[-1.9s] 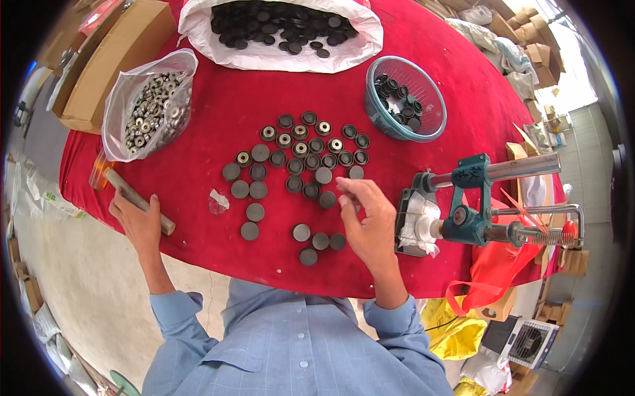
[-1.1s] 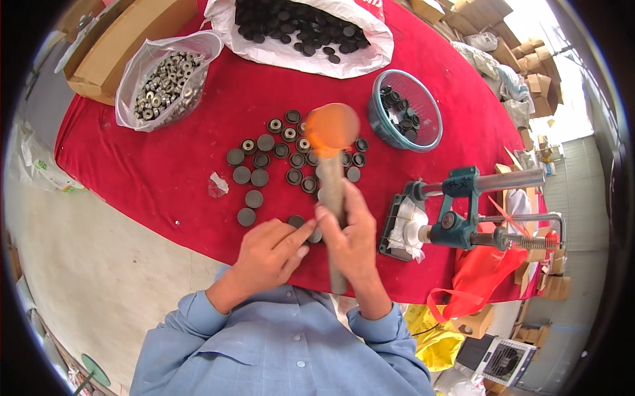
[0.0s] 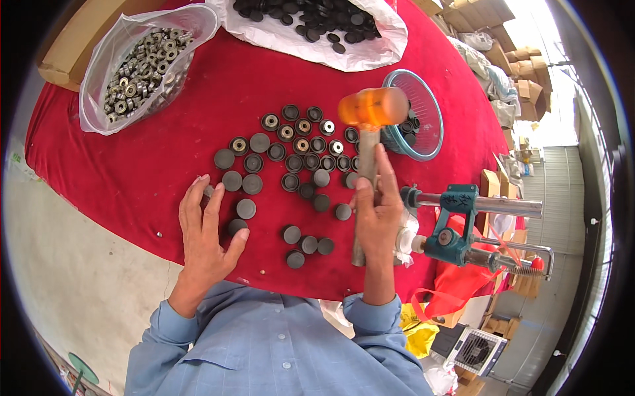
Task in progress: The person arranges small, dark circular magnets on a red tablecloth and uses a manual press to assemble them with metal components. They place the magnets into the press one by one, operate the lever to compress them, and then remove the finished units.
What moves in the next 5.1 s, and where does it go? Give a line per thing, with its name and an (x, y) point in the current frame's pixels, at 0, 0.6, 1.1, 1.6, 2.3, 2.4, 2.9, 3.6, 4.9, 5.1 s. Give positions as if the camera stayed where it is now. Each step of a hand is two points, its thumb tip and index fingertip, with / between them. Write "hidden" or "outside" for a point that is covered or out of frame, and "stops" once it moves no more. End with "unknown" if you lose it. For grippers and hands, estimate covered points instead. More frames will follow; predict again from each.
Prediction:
orange-headed mallet: (368, 153) (362, 177) (336, 173) (316, 145) (297, 164) (296, 163) (269, 166) (242, 172) (81, 151) (81, 151)
left hand: (241, 231)/(220, 184) (240, 229)/(221, 185) (236, 228)/(220, 185) (237, 229)/(221, 186) (237, 225)/(219, 188) (237, 224)/(218, 188) (234, 225)/(218, 191) (214, 219)/(200, 189) (150, 165)/(149, 159) (245, 193)/(244, 188)
right hand: (360, 180)/(377, 147) (360, 202)/(374, 169) (335, 204)/(346, 166) (315, 184)/(323, 142) (303, 206)/(309, 164) (301, 206)/(307, 163) (279, 204)/(279, 160) (251, 226)/(249, 178) (289, 134)/(289, 124) (288, 144)/(282, 129)

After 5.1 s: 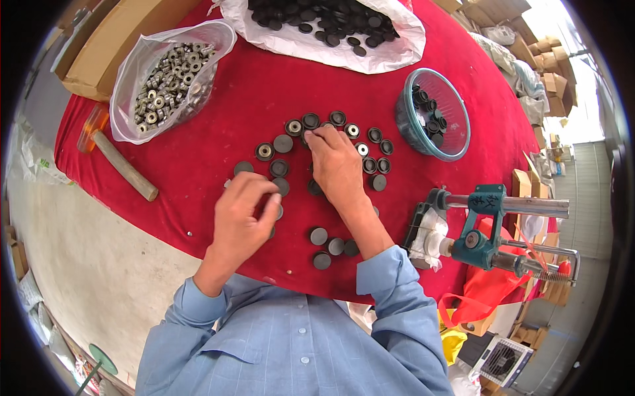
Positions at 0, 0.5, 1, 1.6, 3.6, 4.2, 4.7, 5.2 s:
dark round cap: hidden hidden hidden hidden (330, 163) (330, 164) (347, 154) (347, 127)
left hand: (273, 196)/(272, 190) (293, 193)/(292, 187) (289, 187)/(287, 183) (305, 168)/(301, 156) (249, 155)/(254, 140) (263, 174)/(266, 151) (262, 173)/(265, 150) (311, 167)/(317, 145)
right hand: (315, 147)/(309, 134) (306, 163)/(307, 145) (301, 146)/(300, 139) (359, 162)/(363, 150) (360, 169)/(358, 148) (337, 170)/(344, 161) (341, 160)/(347, 150) (353, 138)/(352, 129)

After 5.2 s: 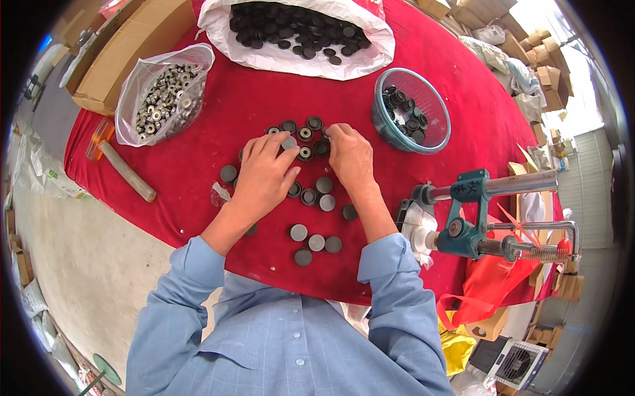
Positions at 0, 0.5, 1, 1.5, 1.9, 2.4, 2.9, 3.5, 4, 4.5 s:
dark round cap: (320, 148) (320, 148) (318, 149) (319, 152) (320, 134) (303, 131) stops
dark round cap: (289, 127) (289, 127) (289, 127) (289, 127) (289, 127) (285, 127) (288, 131) (245, 120) (255, 127) (254, 127)
dark round cap: (314, 123) (314, 123) (314, 123) (314, 123) (314, 123) (314, 123) (314, 123) (314, 123) (311, 122) (277, 129)
left hand: (291, 170)/(295, 149) (299, 165)/(304, 148) (260, 122)/(262, 109) (260, 124)/(264, 115) (248, 118)/(248, 112) (287, 130)/(287, 118) (284, 132)/(288, 120) (248, 119)/(252, 108) (254, 137)/(257, 123) (249, 138)/(253, 132)
right hand: (332, 142)/(330, 133) (333, 151)/(330, 135) (319, 154)/(319, 150) (317, 160)/(321, 146) (316, 138)/(318, 130) (309, 142)/(304, 133) (306, 152)/(304, 144) (318, 126)/(319, 112) (313, 126)/(312, 113) (281, 131)/(279, 124)

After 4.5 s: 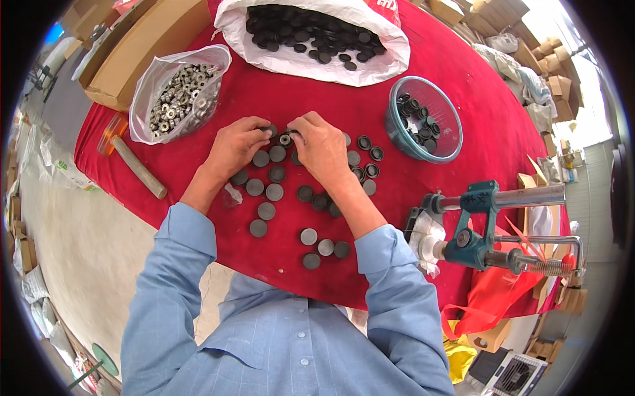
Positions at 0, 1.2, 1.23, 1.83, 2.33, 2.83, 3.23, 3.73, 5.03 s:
black hollow cap: (305, 193) (305, 193) (305, 193) (305, 193) (303, 191) (302, 189) (301, 187) (252, 158) hidden
black hollow cap: (319, 201) (319, 201) (319, 201) (319, 201) (323, 200) (320, 200) (318, 187) (272, 154) hidden
handful of black hollow caps: (374, 153) (381, 157) (379, 158) (364, 148) (386, 142) hidden hidden hidden hidden
black hollow cap: (363, 143) (363, 143) (363, 143) (363, 143) (363, 143) (363, 143) (370, 138) (362, 160) hidden
left hand: (264, 140)/(268, 134) (270, 150)/(276, 138) (273, 156)/(278, 144) (284, 175)/(280, 160) (315, 208)/(318, 187) (315, 208)/(313, 190) (315, 196)/(311, 176) (276, 156)/(266, 150) (432, 105)/(414, 79)
right hand: (296, 135)/(294, 128) (382, 157)/(385, 143) (384, 159)/(389, 145) (358, 157)/(370, 144) (379, 146)/(393, 134) (374, 133)/(373, 118) (367, 147)/(364, 137) (345, 172)/(363, 154) (436, 125)/(453, 114)

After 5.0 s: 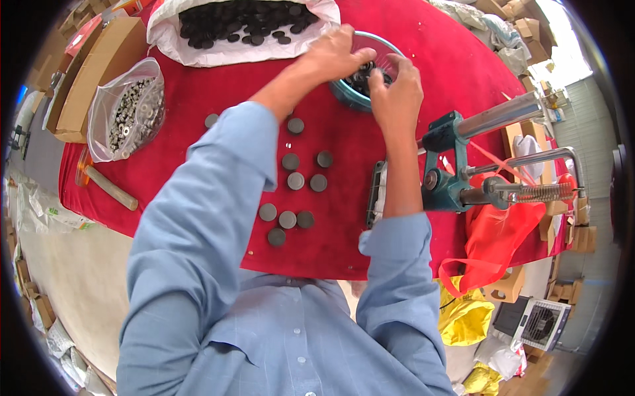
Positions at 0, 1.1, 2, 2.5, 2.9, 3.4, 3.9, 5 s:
left hand: (369, 53)/(347, 35) (237, 176)/(207, 120) (275, 145)/(285, 117) (276, 188)/(287, 155) (279, 188)/(289, 154) (281, 184)/(288, 152) (282, 181)/(290, 149) (287, 211)/(294, 185)
right hand: (376, 71)/(392, 55) (285, 158)/(311, 107) (311, 151)/(312, 129) (314, 175)/(302, 155) (300, 173)/(299, 156) (307, 174)/(301, 153) (342, 189)/(337, 162) (319, 187)/(312, 166)

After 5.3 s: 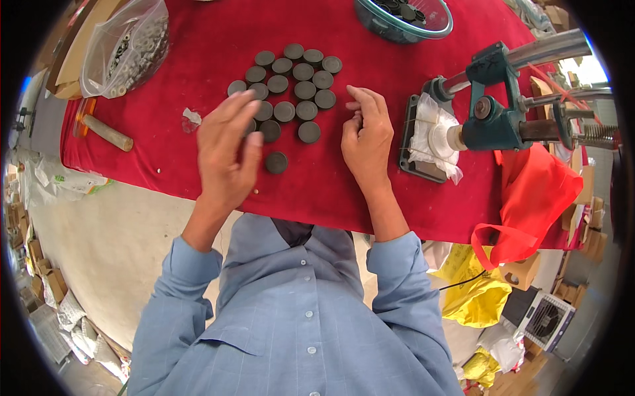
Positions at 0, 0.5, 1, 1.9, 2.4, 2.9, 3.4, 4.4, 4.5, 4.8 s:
left hand: (252, 134)/(258, 103) (276, 183)/(289, 156) (272, 167)/(276, 132) (278, 155)/(283, 120) (266, 122)/(262, 92) (267, 117)/(270, 82) (323, 87)/(331, 63) (232, 54)/(233, 27) (230, 59)/(230, 32) (267, 86)/(274, 57)
right hand: (357, 120)/(351, 88) (350, 118)/(346, 92) (343, 119)/(341, 97) stops

